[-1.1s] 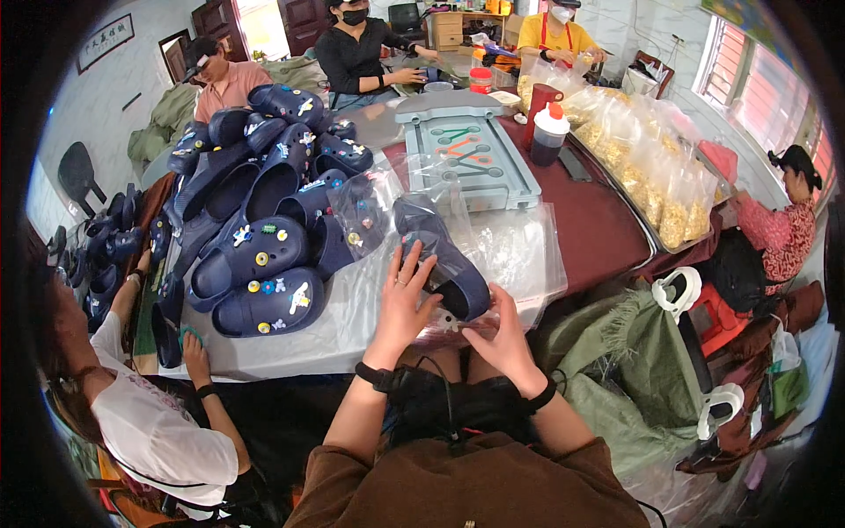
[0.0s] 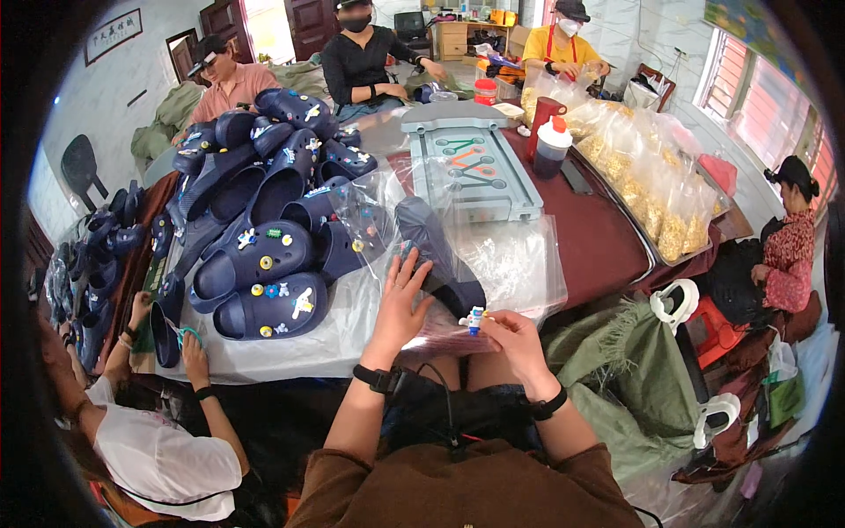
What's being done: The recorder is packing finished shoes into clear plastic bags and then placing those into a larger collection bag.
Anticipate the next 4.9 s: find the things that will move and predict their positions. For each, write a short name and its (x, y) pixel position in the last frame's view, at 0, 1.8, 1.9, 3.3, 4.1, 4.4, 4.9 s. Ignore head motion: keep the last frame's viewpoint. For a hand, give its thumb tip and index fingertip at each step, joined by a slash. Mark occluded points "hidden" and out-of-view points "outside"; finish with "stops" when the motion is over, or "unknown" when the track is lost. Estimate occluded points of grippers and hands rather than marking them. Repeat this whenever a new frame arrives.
navy clog with charms: (440, 260) (420, 275) (420, 277) (399, 242) (418, 266) stops
clear plastic bag: (412, 251) (402, 249) (403, 250) (429, 248) (432, 268) (421, 272) (421, 273)
small white and blue shoe charm: (474, 319) (569, 205) stops
left hand: (428, 300)/(429, 264) (399, 309)/(408, 279) (405, 312)/(411, 282) (417, 332)/(405, 319) (423, 364)/(413, 351) (399, 356)/(354, 310) (384, 336)/(385, 315)
right hand: (482, 321)/(478, 318) (449, 334)/(455, 323) (448, 335)/(454, 322) (512, 326)/(510, 336) (456, 358)/(459, 339) (454, 346)/(468, 328) (449, 340)/(457, 296)

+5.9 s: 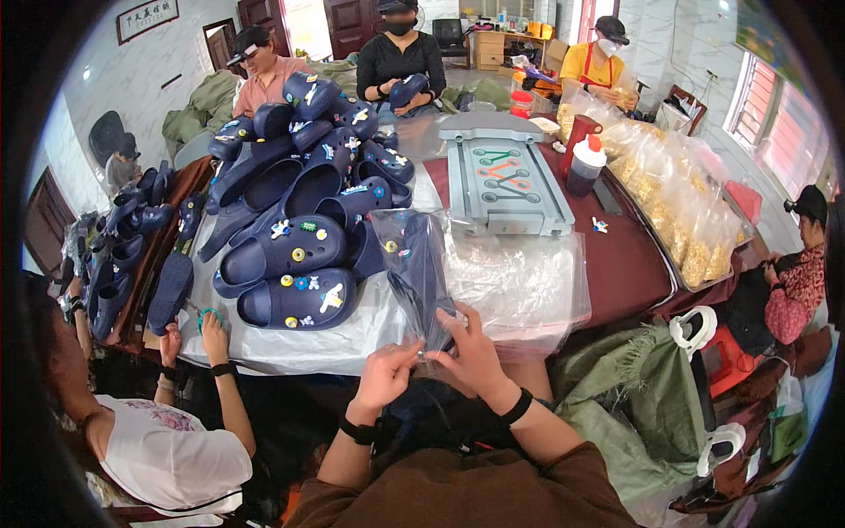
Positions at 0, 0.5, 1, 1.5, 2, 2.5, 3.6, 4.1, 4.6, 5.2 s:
navy clog with charms: (422, 281) (428, 281) (452, 282) (420, 277) (422, 266) (422, 269) (429, 268) (429, 268) (427, 257) (424, 242)
navy clog with charms: (298, 300) (298, 300) (298, 300) (298, 300) (298, 300) (298, 300) (338, 317) (363, 311) (418, 261) (516, 247)
clear plastic bag: (421, 281) (429, 280) (453, 278) (445, 279) (449, 273) (436, 275) stops
left hand: (408, 360)/(421, 342) (441, 360)/(406, 312) (469, 365)/(443, 305) (448, 339)/(398, 296) (454, 323)/(424, 284) (443, 347)/(414, 298) (332, 346)/(310, 334) (345, 349)/(325, 326) (381, 276)/(414, 258) (464, 320)/(455, 267)
right hand: (430, 356)/(442, 310) (469, 353)/(471, 324) (499, 316)/(522, 286) (495, 316)/(486, 297) (526, 317)/(527, 291) (470, 345)/(449, 309) (466, 346)/(451, 306) (464, 347)/(451, 306) (474, 338)/(474, 308) (562, 310)/(552, 289)

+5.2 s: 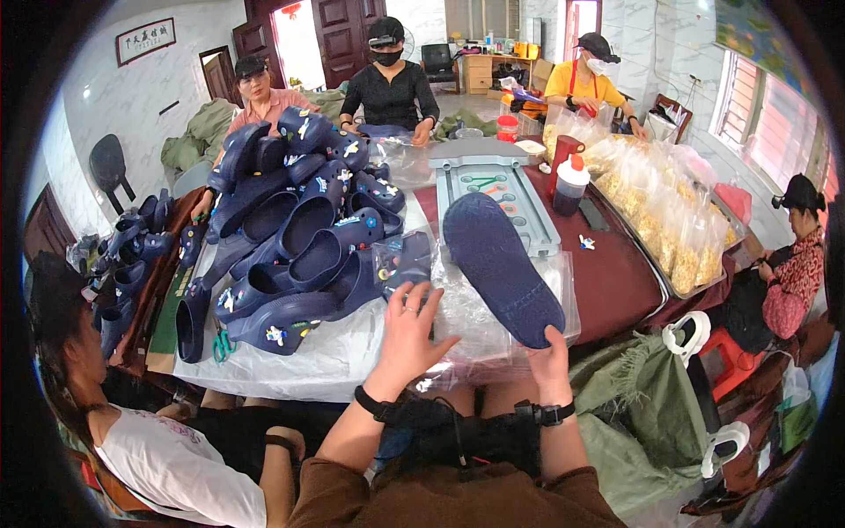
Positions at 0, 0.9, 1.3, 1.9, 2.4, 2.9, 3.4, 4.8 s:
navy clog with charms: (411, 271) (422, 285) (419, 281) (427, 282) (427, 281) (427, 281) (427, 281) (449, 307)
navy clog with charms: (502, 271) (539, 375) (509, 379) (493, 351) (471, 352) (445, 355) (435, 364) (488, 340)
clear plastic bag: (429, 301) (432, 301) (431, 301) (432, 298) (439, 292) (439, 292) (446, 297) (472, 314)
left hand: (453, 342)/(442, 292) (446, 322)/(441, 299) (447, 321)/(445, 294) (442, 316)/(455, 291) (459, 419)/(429, 349) (404, 397)/(389, 355) (386, 409)/(380, 370) (450, 366)/(446, 355)
right hand: (549, 327)/(539, 308) (592, 428)/(597, 399) (526, 443)/(544, 423) (485, 425)/(508, 405) (441, 438)/(463, 402) (513, 349)/(525, 330) (494, 353)/(500, 351) (506, 375)/(512, 372)

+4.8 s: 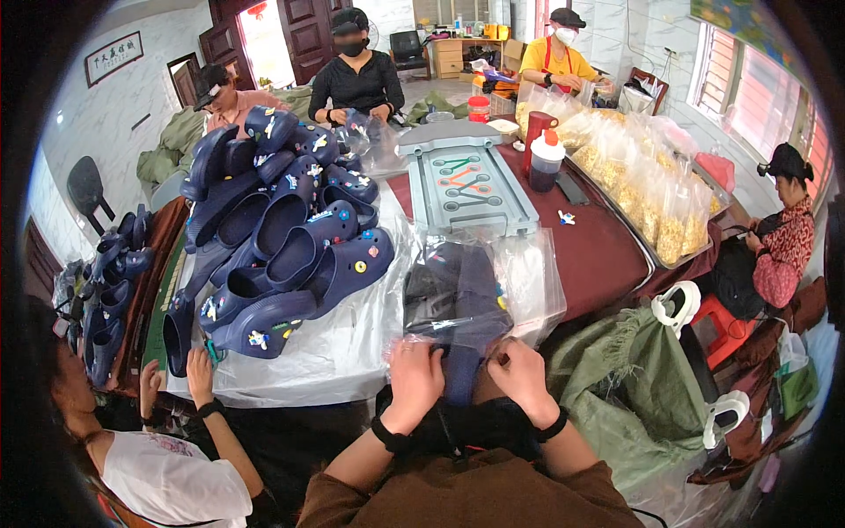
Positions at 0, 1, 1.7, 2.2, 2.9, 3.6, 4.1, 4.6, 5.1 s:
navy clog with charms: (429, 293) (417, 289) (418, 290) (421, 282) (424, 278) (425, 280) (409, 293) (403, 290) (408, 283)
navy clog with charms: (473, 323) (467, 316) (466, 303) (469, 300) (473, 292) (473, 295) (455, 290) (452, 287) (455, 281)
clear plastic bag: (452, 298) (440, 290) (444, 294) (444, 288) (447, 285) (447, 286) (427, 291) (421, 289) (427, 282)
left hand: (436, 353)/(430, 342) (470, 404)/(463, 345) (466, 382)/(465, 346) (475, 380)/(476, 338) (464, 393)/(465, 356) (417, 347)/(415, 327) (417, 370)/(427, 356) (452, 375)/(447, 332) (459, 365)/(451, 325)
right hand: (494, 358)/(500, 355) (501, 341)/(502, 330) (493, 338)/(499, 326) (501, 323)/(497, 311) (516, 344)/(530, 310) (476, 370)/(487, 319) (464, 365)/(481, 357) (482, 336)/(505, 304) (483, 329)/(480, 322)

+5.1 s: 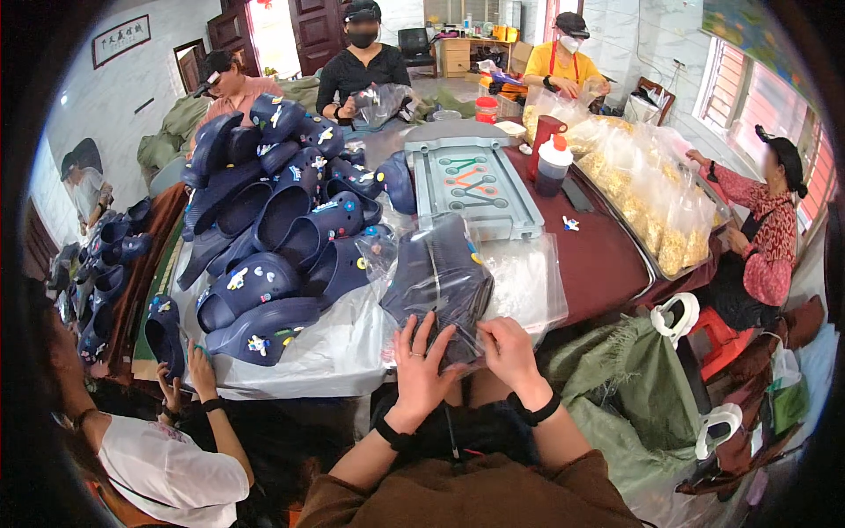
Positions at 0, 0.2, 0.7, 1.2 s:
navy clog with charms: (412, 284) (414, 285) (423, 291) (466, 309)
navy clog with charms: (459, 284) (462, 285) (466, 294) (493, 292)
clear plastic bag: (433, 284) (435, 285) (441, 291) (475, 297)
left hand: (459, 368)/(454, 327) (457, 365)/(446, 327) (440, 386)/(409, 335) (468, 424)/(459, 354)
right hand: (485, 333)/(483, 326) (478, 341)/(475, 332) (447, 382)/(490, 310) (497, 363)/(517, 311)

